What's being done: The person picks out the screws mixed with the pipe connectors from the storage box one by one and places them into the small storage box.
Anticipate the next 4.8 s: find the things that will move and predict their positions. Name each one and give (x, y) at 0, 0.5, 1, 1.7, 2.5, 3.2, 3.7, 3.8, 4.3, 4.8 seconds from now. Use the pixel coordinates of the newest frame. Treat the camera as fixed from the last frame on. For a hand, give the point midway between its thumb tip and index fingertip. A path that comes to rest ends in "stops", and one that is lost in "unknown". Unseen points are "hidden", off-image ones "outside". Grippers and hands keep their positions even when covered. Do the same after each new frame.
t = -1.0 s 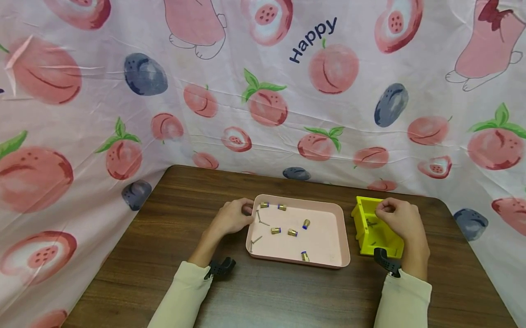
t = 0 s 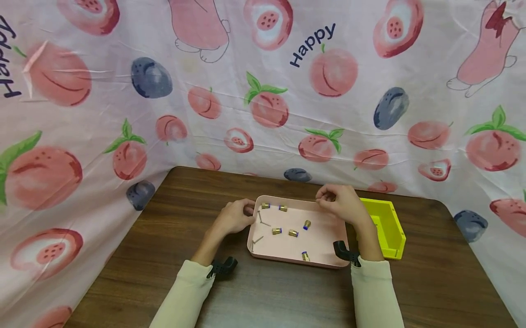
small metal screw: (265, 223) (265, 223) (265, 223) (265, 222) (264, 224) (267, 219) (278, 217) (279, 218) (291, 218) (303, 218)
right hand: (308, 200) (275, 202) (263, 211) (260, 222) (260, 222) (265, 215) (275, 215) (277, 215) (288, 219) (298, 220)

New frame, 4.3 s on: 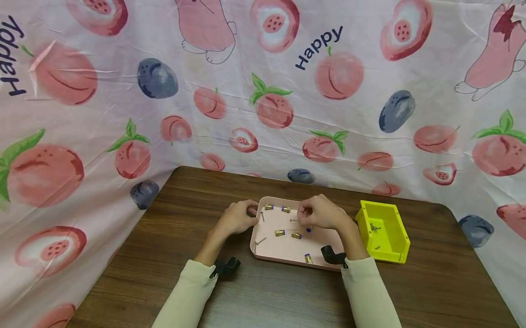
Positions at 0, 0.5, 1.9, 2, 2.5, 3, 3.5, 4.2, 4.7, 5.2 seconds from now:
small metal screw: (294, 220) (307, 221) (337, 215) (340, 215) (353, 213) (368, 215) (377, 217) (379, 219) (379, 223) hidden
right hand: (292, 220) (303, 222) (333, 217) (335, 217) (347, 216) (361, 217) (371, 217) stops

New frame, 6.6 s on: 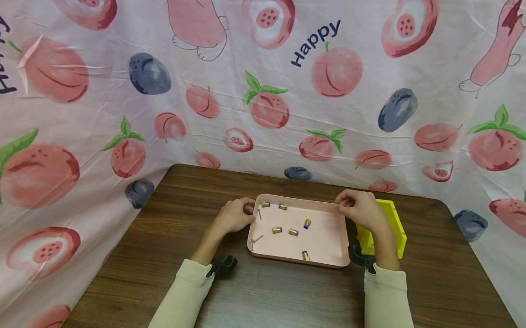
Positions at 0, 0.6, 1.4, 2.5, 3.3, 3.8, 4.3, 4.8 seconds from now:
small metal screw: (260, 214) (260, 214) (260, 214) (259, 214) (262, 217) (266, 215) (284, 216) (306, 214)
right hand: (328, 205) (309, 209) (278, 208) (252, 215) (259, 217) (263, 213) (281, 217) (301, 216)

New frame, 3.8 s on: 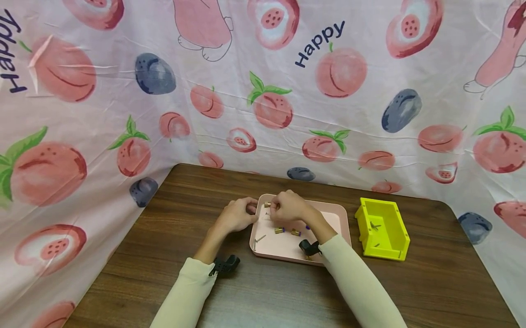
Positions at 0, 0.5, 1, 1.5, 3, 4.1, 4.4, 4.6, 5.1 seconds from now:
small metal screw: (269, 215) (286, 216) (308, 214) (328, 214) (377, 212) hidden hidden hidden hidden
right hand: (266, 213) (283, 217) (304, 216) (321, 215) (371, 212) (368, 211) (355, 205) (344, 204) (303, 207)

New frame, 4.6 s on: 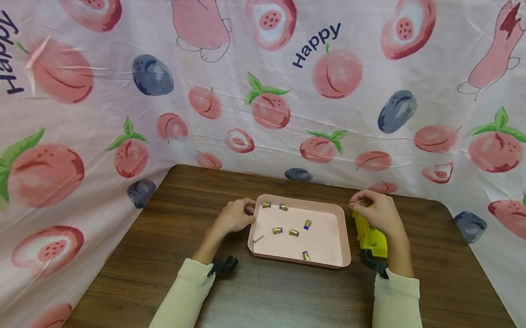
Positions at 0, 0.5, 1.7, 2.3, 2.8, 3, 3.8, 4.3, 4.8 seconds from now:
small metal screw: (259, 238) (259, 238) (259, 238) (259, 239) (259, 237) (262, 233) (278, 227) (294, 224) (313, 220)
right hand: (342, 204) (301, 207) (255, 235) (255, 236) (257, 232) (260, 229) (277, 223) (292, 225) (310, 223)

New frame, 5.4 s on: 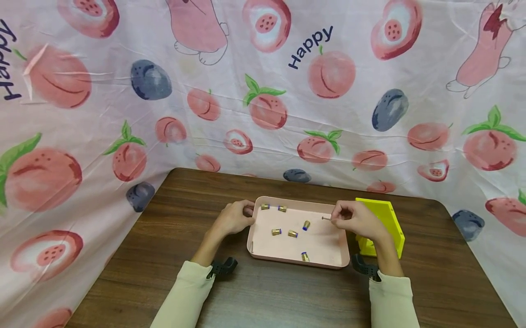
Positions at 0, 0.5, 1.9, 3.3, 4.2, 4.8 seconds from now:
small metal screw: (326, 219) (346, 216) (373, 217) hidden hidden hidden
right hand: (322, 221) (342, 219) (370, 214) (320, 213) (285, 211) (258, 230)

